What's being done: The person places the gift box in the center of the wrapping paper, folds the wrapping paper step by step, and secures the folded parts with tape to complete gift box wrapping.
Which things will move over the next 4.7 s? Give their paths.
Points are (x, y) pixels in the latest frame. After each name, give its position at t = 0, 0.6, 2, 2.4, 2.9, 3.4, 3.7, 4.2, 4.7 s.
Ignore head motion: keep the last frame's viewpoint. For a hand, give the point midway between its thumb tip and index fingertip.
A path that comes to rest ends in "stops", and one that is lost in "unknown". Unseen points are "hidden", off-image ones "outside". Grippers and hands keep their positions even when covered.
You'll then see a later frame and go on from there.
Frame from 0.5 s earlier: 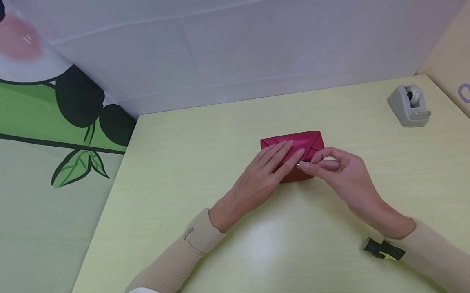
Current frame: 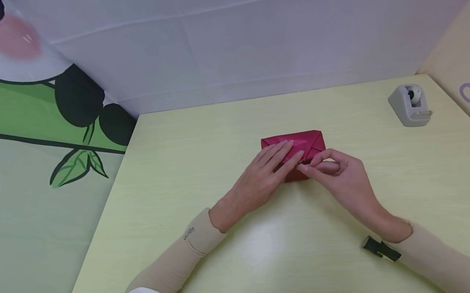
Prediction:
piece of clear tape: (297, 164) (301, 164) (301, 160) (300, 160) (296, 160) (296, 160) (297, 160) (295, 153) hidden
left hand: (287, 164) (293, 160) (292, 159) (286, 157) (269, 155) (263, 158) (262, 159) (260, 155) unknown
right hand: (301, 168) (303, 170) (311, 156) (315, 154) (309, 155) (301, 163) stops

